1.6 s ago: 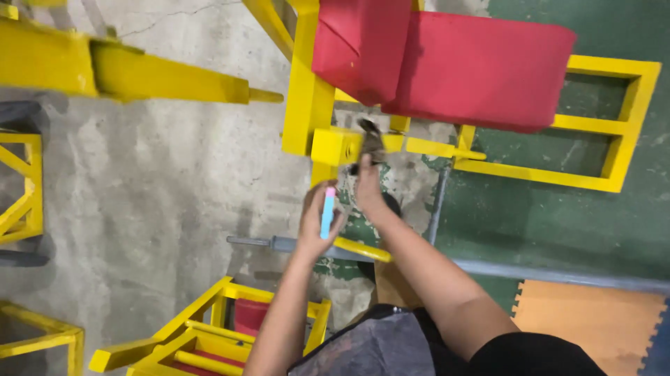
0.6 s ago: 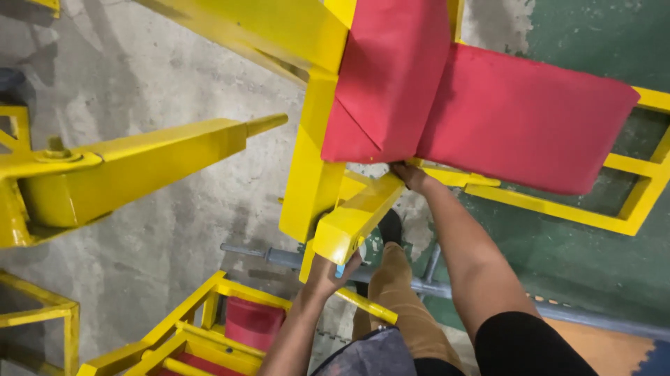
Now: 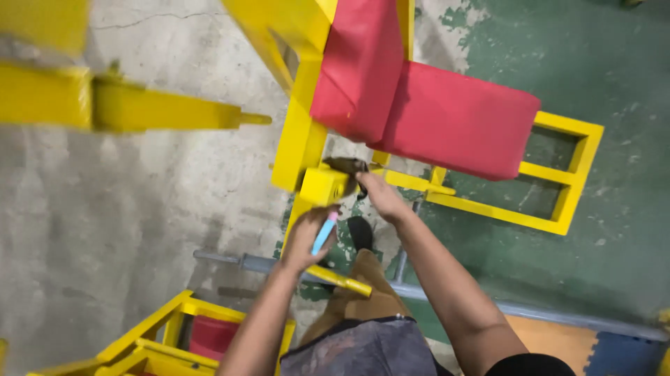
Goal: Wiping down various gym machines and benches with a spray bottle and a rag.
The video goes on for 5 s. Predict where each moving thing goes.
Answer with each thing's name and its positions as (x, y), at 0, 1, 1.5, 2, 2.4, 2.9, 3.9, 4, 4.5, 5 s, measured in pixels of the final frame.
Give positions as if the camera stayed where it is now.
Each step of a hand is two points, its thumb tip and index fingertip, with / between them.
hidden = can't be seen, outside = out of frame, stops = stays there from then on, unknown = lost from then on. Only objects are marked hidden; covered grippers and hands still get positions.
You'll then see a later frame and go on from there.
spray bottle with blue and pink head: (323, 236) (265, 265) (270, 240) (275, 256) (295, 186) (291, 195) (313, 246) (333, 248) (400, 209) (400, 181)
brown and black rag: (347, 167) (293, 91) (290, 160) (344, 214) (372, 95) outside (374, 202) (387, 217) (452, 183) (510, 138)
left hand: (334, 232)/(336, 208) (275, 259)/(273, 239) (280, 240)/(271, 217) (287, 258)/(288, 242) (306, 189)/(305, 174) (305, 197)/(303, 175) (323, 251)/(328, 237) (340, 257)/(345, 244) (406, 214)/(403, 200) (406, 184)/(400, 170)
right hand: (364, 176)/(360, 182) (277, 121)/(283, 83) (286, 184)/(281, 161) (374, 189)/(346, 181) (351, 105)/(359, 77) outside (413, 189)/(378, 173) (439, 214)/(395, 186) (475, 181)/(456, 169) (490, 129)/(518, 125)

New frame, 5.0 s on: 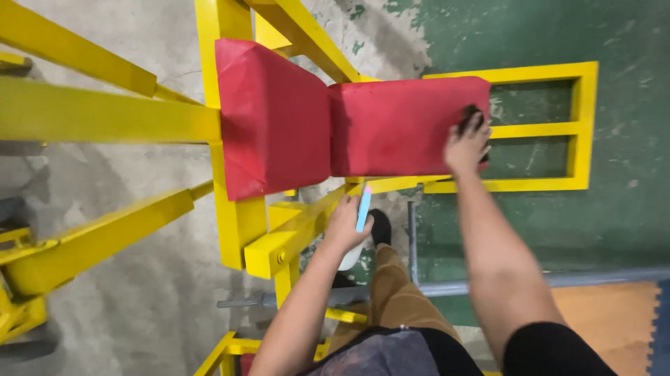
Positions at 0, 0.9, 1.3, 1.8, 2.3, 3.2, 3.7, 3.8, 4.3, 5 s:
spray bottle with blue and pink head: (362, 214) (353, 209) (353, 208) (352, 223) (358, 227) (353, 217) (340, 232) (325, 245) (290, 263) (288, 260)
brown and black rag: (473, 129) (407, 85) (362, 125) (420, 145) (464, 151) (429, 88) (442, 158) (407, 156) (223, 157) (323, 74)
left hand: (369, 215)/(360, 202) (362, 209)/(361, 185) (362, 208)/(360, 184) (362, 225)/(360, 198) (369, 229)/(372, 206) (364, 216)/(363, 192) (353, 220)/(348, 200) (337, 230)/(331, 210) (296, 254)/(287, 241) (297, 256)/(293, 240)
right hand: (449, 126)/(478, 113) (388, 97)/(392, 75) (367, 155)/(349, 126) (394, 157)/(411, 134) (445, 178)/(448, 145) (411, 103)/(408, 78) (413, 158)/(437, 140) (385, 155)/(399, 139) (226, 189)/(205, 148) (312, 84)/(310, 76)

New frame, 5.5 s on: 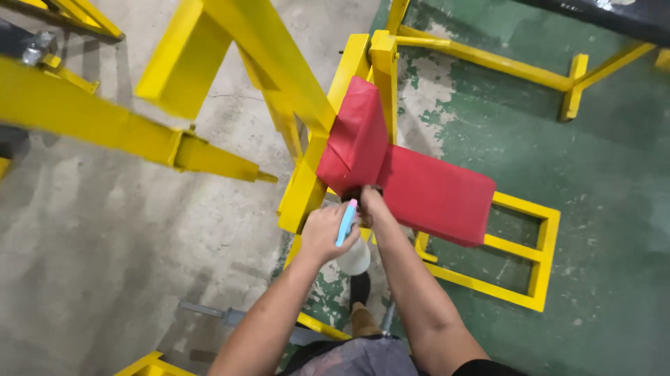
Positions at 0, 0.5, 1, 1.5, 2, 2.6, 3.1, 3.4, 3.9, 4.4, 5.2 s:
spray bottle with blue and pink head: (347, 230) (349, 258) (293, 331) (283, 349) (258, 357) (265, 347) (294, 316) (318, 308) (319, 295) (346, 278) (361, 263)
brown and black rag: (358, 195) (379, 205) (342, 280) (302, 319) (287, 291) (307, 231) (324, 289) (333, 283) (341, 227) (362, 233) hidden
left hand: (357, 227)/(353, 209) (358, 260)/(355, 240) (303, 331)/(304, 315) (284, 357)/(291, 333) (262, 363)/(261, 332) (270, 355)/(276, 331) (297, 320)/(298, 295) (330, 308)/(333, 290) (329, 291)/(328, 271) (353, 275)/(354, 260) (364, 265)/(369, 250)
right hand: (368, 180)/(353, 190) (395, 216)/(385, 200) (357, 289)/(345, 268) (312, 322)/(304, 317) (280, 314)/(273, 290) (296, 242)/(299, 224) (337, 290)/(326, 281) (347, 292)/(335, 277) (340, 238)/(344, 217) (361, 238)/(364, 230) (395, 257)/(396, 252)

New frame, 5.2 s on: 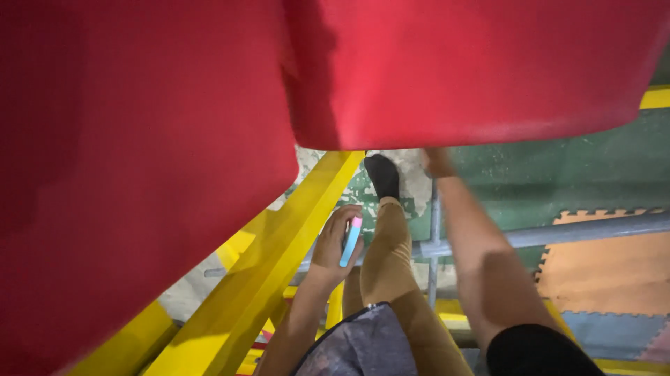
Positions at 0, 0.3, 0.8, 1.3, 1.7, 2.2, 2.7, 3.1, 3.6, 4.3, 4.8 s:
spray bottle with blue and pink head: (351, 243) (363, 233) (360, 238) (343, 292) outside outside outside outside outside outside outside
brown and black rag: hidden hidden hidden (337, 180) (343, 337) outside outside outside outside outside outside
left hand: (359, 239)/(358, 213) (370, 230)/(370, 204) (367, 236)/(369, 212) (354, 288)/(351, 263) outside/(321, 362) outside outside outside outside outside outside
right hand: (425, 131)/(426, 118) (373, 155)/(372, 141) (381, 140)/(386, 126) (352, 200)/(337, 182) (368, 350)/(343, 328) outside outside outside outside outside outside

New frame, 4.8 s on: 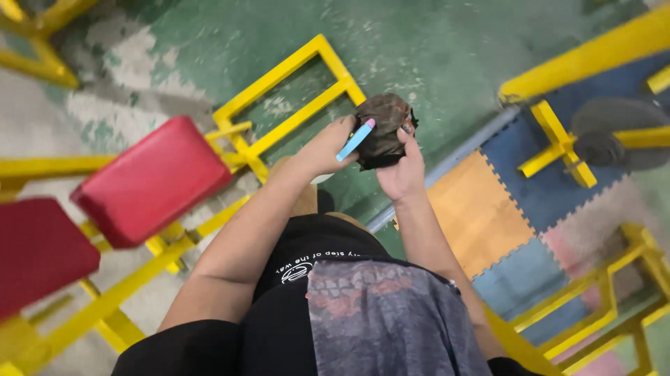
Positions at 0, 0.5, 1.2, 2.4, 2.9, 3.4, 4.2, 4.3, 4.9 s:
spray bottle with blue and pink head: (354, 142) (406, 144) (387, 30) outside (373, 25) (330, 26) (306, 1) outside (280, 12)
brown and black rag: (384, 129) (438, 141) (422, 9) outside outside outside outside outside outside
left hand: (355, 155)/(355, 129) (403, 153)/(412, 127) (390, 41)/(392, 18) outside (391, 31)/(360, 13) (347, 29)/(318, 12) (319, 6)/outside (319, 8)/outside (294, 15)/(272, 2)
right hand: (401, 132)/(386, 115) (455, 144)/(451, 122) (439, 10)/outside outside outside outside outside outside outside

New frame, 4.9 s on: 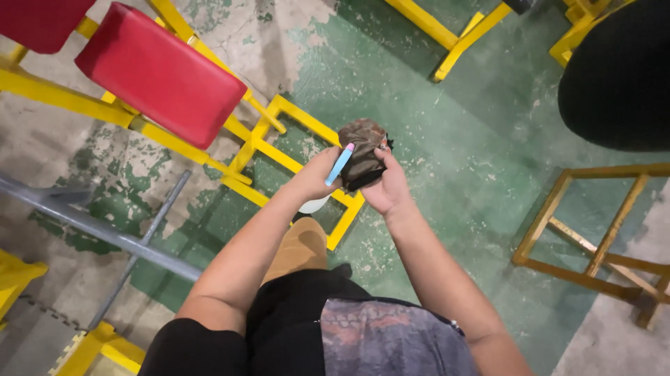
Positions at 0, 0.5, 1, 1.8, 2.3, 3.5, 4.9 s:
spray bottle with blue and pink head: (337, 168) (308, 157) (283, 151) (319, 75) (319, 53) outside outside
brown and black rag: (362, 153) (331, 138) (304, 127) (338, 44) (339, 25) outside outside
left hand: (340, 180)/(343, 159) (307, 169)/(310, 144) (285, 162)/(284, 134) (327, 90)/(320, 62) (327, 66)/(322, 43) (299, 11)/outside outside
right hand: (377, 151)/(365, 139) (343, 135)/(332, 121) (312, 116)/(300, 104) (350, 35)/(333, 28) (351, 13)/(333, 10) outside outside

